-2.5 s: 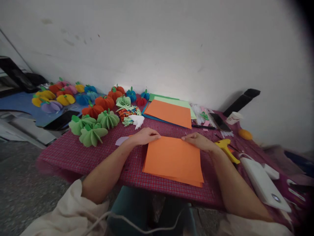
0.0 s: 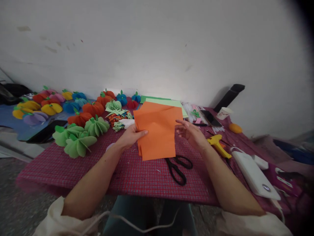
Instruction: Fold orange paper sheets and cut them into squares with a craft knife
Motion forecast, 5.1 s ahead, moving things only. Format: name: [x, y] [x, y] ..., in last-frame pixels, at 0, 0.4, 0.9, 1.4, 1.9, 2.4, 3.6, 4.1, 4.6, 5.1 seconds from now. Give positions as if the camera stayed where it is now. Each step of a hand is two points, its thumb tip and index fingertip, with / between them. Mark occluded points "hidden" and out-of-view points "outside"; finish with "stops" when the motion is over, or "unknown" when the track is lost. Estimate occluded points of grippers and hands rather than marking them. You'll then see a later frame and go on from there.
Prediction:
bunch of orange paper sheets: [157, 134] [167, 121] [162, 116] [165, 130] [166, 134] [164, 132] [166, 134] [166, 135] [167, 136] [166, 138]
left hand: [148, 132]/[149, 126] [151, 132]/[150, 122] [146, 125]/[139, 111] [150, 132]/[139, 111] [149, 131]/[141, 111] [145, 127]/[134, 107] unknown
right hand: [184, 124]/[177, 121] [182, 125]/[181, 127] [174, 129]/[174, 129] [188, 123]/[190, 118] [185, 127]/[185, 118] [186, 127]/[187, 118] [185, 128]/[183, 125] [185, 128]/[184, 127] [188, 126]/[186, 125] [186, 125]/[187, 125]

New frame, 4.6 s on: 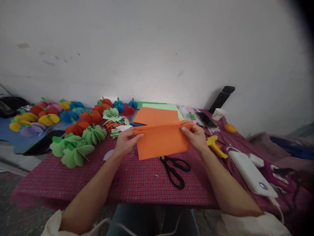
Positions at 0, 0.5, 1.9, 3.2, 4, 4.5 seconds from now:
bunch of orange paper sheets: [162, 140] [162, 142] [162, 139] [160, 139] [161, 141] [155, 127]
left hand: [143, 135]/[144, 134] [141, 134]/[140, 135] [140, 133]/[137, 134] [142, 133]/[133, 123] [138, 129]/[140, 130] [164, 144]/[161, 134]
right hand: [182, 129]/[181, 128] [181, 128]/[182, 128] [181, 129]/[191, 113] [182, 128]/[187, 115] [180, 128]/[183, 120] [177, 127]/[180, 124]

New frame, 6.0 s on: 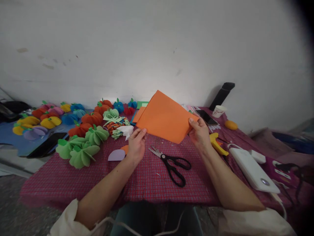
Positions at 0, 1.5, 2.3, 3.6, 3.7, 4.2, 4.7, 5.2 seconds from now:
bunch of orange paper sheets: [166, 118] [167, 134] [166, 139] [164, 147] [164, 136] [180, 115] [176, 118] [166, 142]
black-handled scissors: [169, 163] [169, 163] [169, 163] [169, 163] [169, 163] [174, 165] [170, 165] [144, 163]
left hand: [146, 130]/[144, 131] [149, 131]/[149, 128] [145, 128]/[148, 125] [149, 136]/[147, 134] [144, 129]/[143, 124] [173, 173]/[186, 161] [177, 168]/[179, 162] [149, 170]/[155, 169]
right hand: [190, 120]/[194, 114] [186, 124]/[190, 113] [187, 123]/[188, 115] [179, 126]/[178, 122] [182, 124]/[182, 122] [186, 123]/[187, 121] [184, 124]/[184, 122] [178, 131]/[178, 128]

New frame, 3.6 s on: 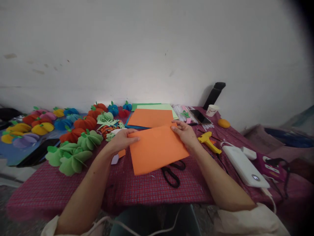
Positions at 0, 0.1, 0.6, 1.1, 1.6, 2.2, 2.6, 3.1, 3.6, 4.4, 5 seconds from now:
bunch of orange paper sheets: [158, 149] [157, 137] [173, 116] [170, 119] [161, 144] [163, 147] [161, 148] stops
black-handled scissors: [169, 170] [169, 170] [168, 167] [165, 167] [139, 166] [137, 163] [137, 163] [137, 163] [137, 163] [137, 163] [130, 160]
left hand: [142, 138]/[141, 136] [137, 131]/[137, 127] [167, 175]/[180, 162] [172, 169]/[173, 162] [143, 173]/[150, 171] [168, 150]/[169, 142] [167, 152]/[168, 144] [164, 153]/[160, 139] [166, 151]/[159, 137] [142, 188]/[144, 171] [126, 177]/[140, 168]
right hand: [172, 127]/[172, 123] [175, 125]/[176, 122] [179, 124]/[180, 122] [178, 125]/[177, 123] [173, 132]/[172, 129] [173, 135]/[171, 131] [161, 139]/[158, 135] [155, 143]/[159, 136] [169, 160]/[174, 146] [158, 151]/[161, 141] [158, 151]/[161, 141]

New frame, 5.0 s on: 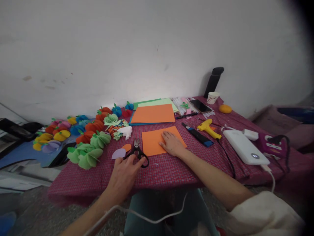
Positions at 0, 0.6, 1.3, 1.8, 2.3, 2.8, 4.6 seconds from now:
black-handled scissors: [136, 152] [137, 113] [142, 120] stops
left hand: [133, 166]/[144, 158] [139, 126]/[144, 119] [160, 134]/[162, 128] [165, 140]/[162, 132] [155, 150]/[155, 142] [171, 165]/[168, 150] [150, 139]/[153, 137]
right hand: [160, 143]/[162, 134] [160, 143]/[162, 134] [162, 142]/[162, 134] [164, 142]/[163, 134] [172, 144]/[173, 135] [167, 165]/[167, 149] unknown

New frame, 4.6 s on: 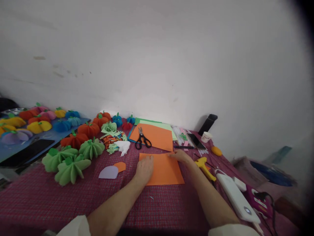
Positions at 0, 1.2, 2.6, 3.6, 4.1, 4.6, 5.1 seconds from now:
bunch of orange paper sheets: [161, 168] [165, 161] [167, 154] [166, 154] [169, 149] stops
left hand: [148, 162]/[151, 160] [152, 149]/[151, 148] [153, 153]/[153, 149] [148, 144]/[147, 138] [169, 235]/[170, 195] [147, 196]/[151, 192] [148, 198]/[148, 200]

